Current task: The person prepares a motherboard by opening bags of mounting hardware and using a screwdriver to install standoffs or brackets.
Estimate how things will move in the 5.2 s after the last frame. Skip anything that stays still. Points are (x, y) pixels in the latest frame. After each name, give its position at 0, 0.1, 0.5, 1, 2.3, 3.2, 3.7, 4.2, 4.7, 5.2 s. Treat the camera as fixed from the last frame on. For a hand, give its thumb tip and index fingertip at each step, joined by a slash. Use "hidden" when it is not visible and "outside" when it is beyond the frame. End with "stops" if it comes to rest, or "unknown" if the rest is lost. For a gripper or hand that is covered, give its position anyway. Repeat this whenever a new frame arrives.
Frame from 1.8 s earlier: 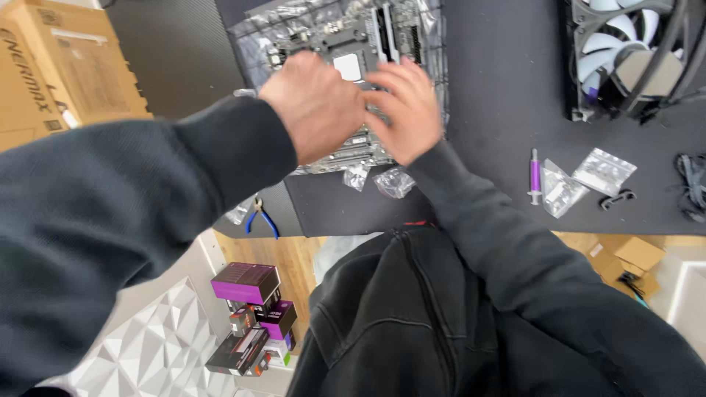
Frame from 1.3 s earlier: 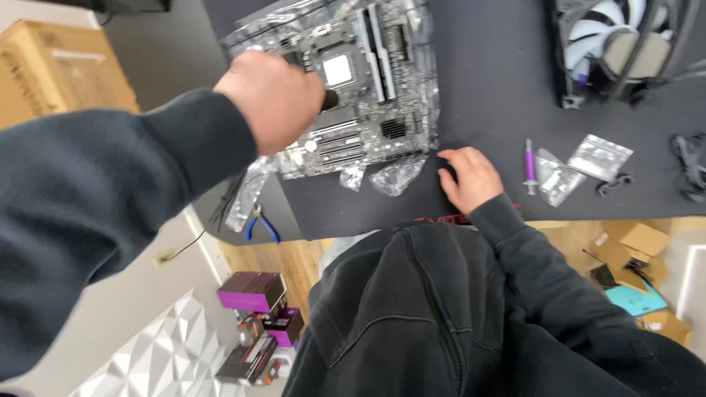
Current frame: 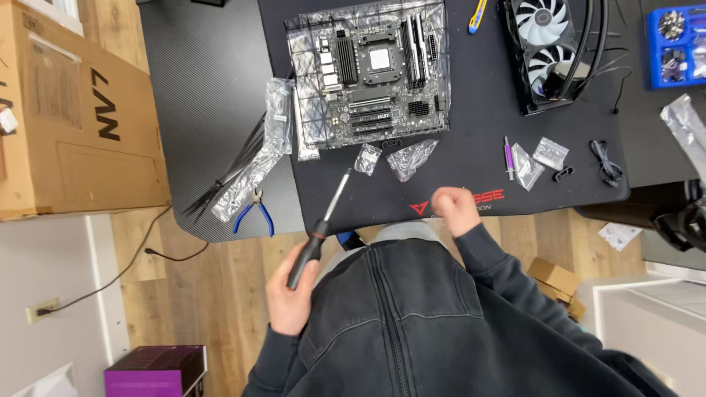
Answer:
black and orange screwdriver: (317, 236) (307, 239) (326, 259) (343, 267) (347, 23) outside outside (372, 6) (368, 11) (367, 14)
left hand: (313, 262)/(307, 243) (303, 274)/(297, 256) (316, 297)/(311, 267) (325, 304)/(321, 272) (337, 31)/(336, 11) outside outside (373, 6)/outside (354, 11)/(362, 5) (349, 9)/(364, 6)
right hand: (439, 199)/(435, 208) (419, 210)/(413, 217) (394, 200)/(386, 195) (405, 204)/(393, 195) (496, 165)/(486, 168) (492, 161)/(481, 164) (487, 173)/(477, 175) (486, 169)/(476, 170) (479, 171)/(471, 172) (477, 166)/(468, 168)

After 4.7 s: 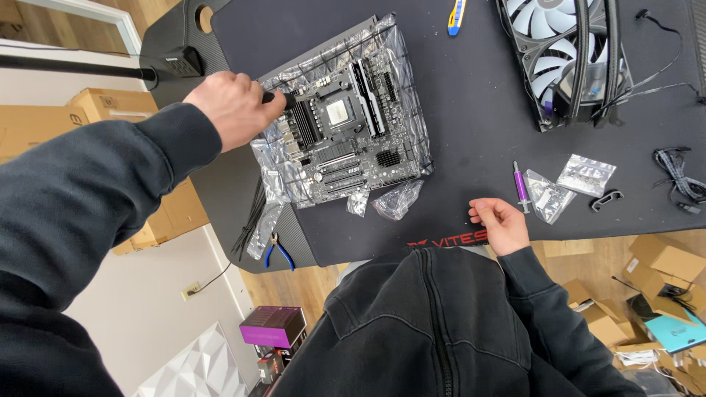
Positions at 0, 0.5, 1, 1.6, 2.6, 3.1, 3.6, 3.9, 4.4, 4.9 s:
black and orange screwdriver: (279, 98) (284, 95) (284, 90) (289, 92) (298, 89) (284, 78) (289, 89) stops
left hand: (261, 109)/(271, 94) (260, 103)/(280, 87) (283, 92)/(265, 84) (271, 102)/(270, 101) (285, 85)/(268, 87) (283, 71)/(255, 80) (284, 73)/(251, 74) (286, 74)/(257, 77) (279, 71)/(258, 82) (258, 90)/(257, 98)
right hand: (478, 203)/(471, 202) (473, 199)/(465, 199) (336, 148)/(332, 110) (299, 95)/(268, 61) (307, 102)/(311, 93) (314, 79)/(284, 92) (297, 96)/(299, 89) (299, 104)/(297, 94) (305, 101)/(301, 82) (320, 89)/(317, 63)

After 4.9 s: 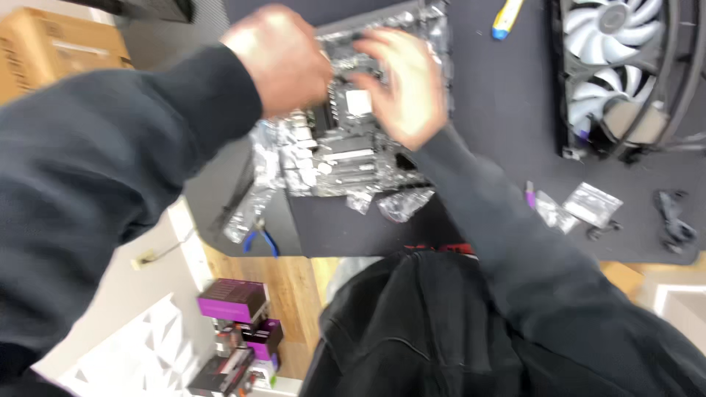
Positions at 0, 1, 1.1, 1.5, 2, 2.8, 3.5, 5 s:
black and orange screwdriver: (322, 73) (320, 78) (322, 73) (322, 72) (327, 69) (329, 78) (321, 71) (200, 254)
left hand: (288, 70)/(282, 79) (313, 88)/(288, 78) (314, 87)/(291, 86) (314, 69)/(288, 84) (326, 76)/(294, 65) (302, 85)/(303, 67) (316, 66)/(282, 67) (192, 275)/(205, 291)
right hand: (356, 78)/(360, 48) (408, 173)/(438, 120) (411, 174)/(440, 121) (408, 176)/(438, 121) (414, 160)/(439, 119) (411, 161)/(440, 118) (409, 161)/(439, 117) (439, 245)/(452, 223)

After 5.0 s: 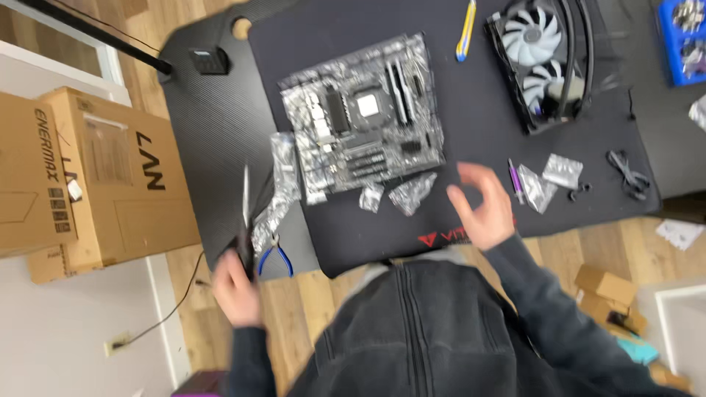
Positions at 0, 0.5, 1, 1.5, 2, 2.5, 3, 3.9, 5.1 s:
black and orange screwdriver: (245, 235) (295, 265) (301, 216) (291, 206) stops
tiny clear hardware bag: (371, 197) (371, 197) (371, 197) (371, 197) (371, 197) (371, 197) (406, 209) hidden hidden
crumpled clear plastic bag: (411, 193) (411, 193) (411, 193) (411, 193) (455, 236) (484, 216) (539, 199) (567, 155) outside
small clear plastic pouch: (536, 189) (536, 189) (536, 189) (536, 189) (536, 189) (536, 189) (536, 189) (563, 161) outside
long clear bag with black antennas: (285, 165) (285, 165) (277, 170) (269, 161) stops
left hand: (233, 260)/(242, 281) (296, 284)/(291, 280) (315, 228)/(302, 234) (318, 253)/(314, 252) (387, 219)/(366, 206) (413, 245)/(398, 232) (408, 221)/(398, 214) (420, 243)/(433, 247) (407, 244)/(408, 266)
right hand: (454, 193)/(460, 174) (433, 286)/(433, 275) (468, 307)/(468, 297) (447, 245)/(455, 224) (448, 233)/(443, 227) (492, 210)/(481, 212) (536, 210)/(541, 228) (580, 171)/(581, 168) (637, 124)/(626, 139)

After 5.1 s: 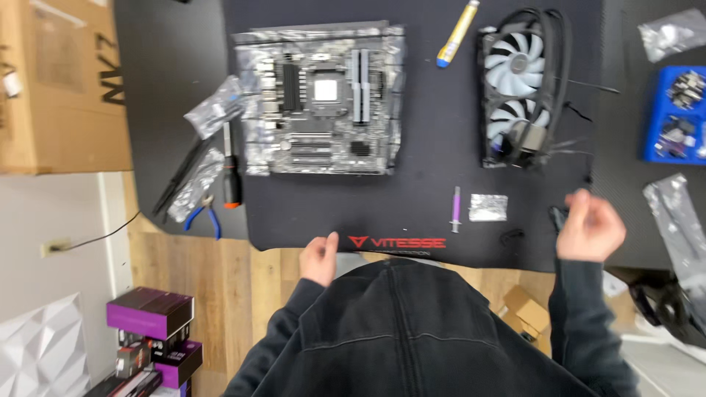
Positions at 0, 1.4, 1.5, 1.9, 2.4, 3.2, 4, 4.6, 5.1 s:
black plastic hose clip: (512, 237) (512, 237) (512, 237) (512, 237) (512, 237) (512, 237) (512, 237) (514, 233) (470, 217)
bundled black cable: (559, 218) (559, 218) (559, 218) (559, 218) (559, 218) (684, 83) (659, 28) stops
bagged metal I/O shield: (256, 146) (256, 146) (252, 132) (241, 143) (226, 201) (413, 203) (431, 204) (506, 203) (397, 239)
left hand: (333, 235)/(329, 255) (241, 172)/(234, 150) (259, 165)/(245, 142) (260, 184)/(258, 180) (242, 250)/(231, 253) (449, 251)/(436, 252) (472, 251)/(458, 252) (513, 229)/(513, 246) (425, 273)/(424, 277)
right hand: (583, 188)/(569, 198) (348, 202)/(365, 207) (358, 209)/(371, 215) (386, 246)/(382, 253) (462, 264)/(468, 273) (687, 113)/(680, 110) (576, 196)/(543, 192) (540, 219)/(532, 221) (477, 227)/(478, 217)

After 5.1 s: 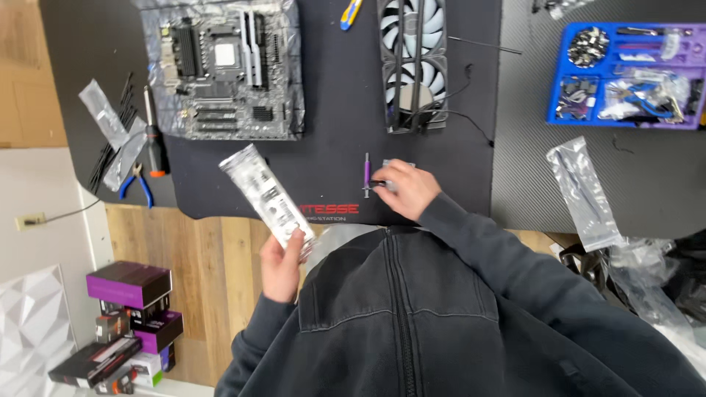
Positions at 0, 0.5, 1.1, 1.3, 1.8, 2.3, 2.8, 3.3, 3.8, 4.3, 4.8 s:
black plastic hose clip: (378, 184) (265, 170) (270, 178) (293, 176) (407, 106) (554, 16) (554, 16) (554, 16) (554, 16) hidden hidden
black plastic hose clip: (264, 169) (264, 169) (264, 182) (281, 173) (400, 99) (549, 7) (549, 7) (549, 7) (549, 7) hidden hidden
bagged metal I/O shield: (268, 198) (184, 305) (154, 276) (170, 244) (211, 195) (286, 171) outside outside outside outside hidden
long clear bag with black antennas: (104, 114) (104, 114) (104, 114) (104, 114) (104, 114) (104, 114) (104, 114) (104, 114) (104, 114) (109, 119) (73, 95)
left hand: (301, 232)/(303, 236) (221, 317)/(227, 308) (183, 293)/(192, 288) (198, 268)/(203, 271) (242, 241)/(248, 236) (320, 219)/(320, 222) (555, 27)/(523, 34) (557, 24)/(522, 32) (273, 192)/(276, 195) (124, 151)/(121, 151) (84, 126)/(87, 128)
right hand: (375, 192)/(376, 183) (267, 174)/(266, 167) (276, 181)/(272, 175) (289, 185)/(290, 176) (555, 29)/(559, 27) (553, 26)/(588, 4) (535, 175)/(525, 175) (556, 233)/(547, 236) (484, 142)/(478, 150) (400, 177)/(398, 186) (340, 198)/(340, 204)

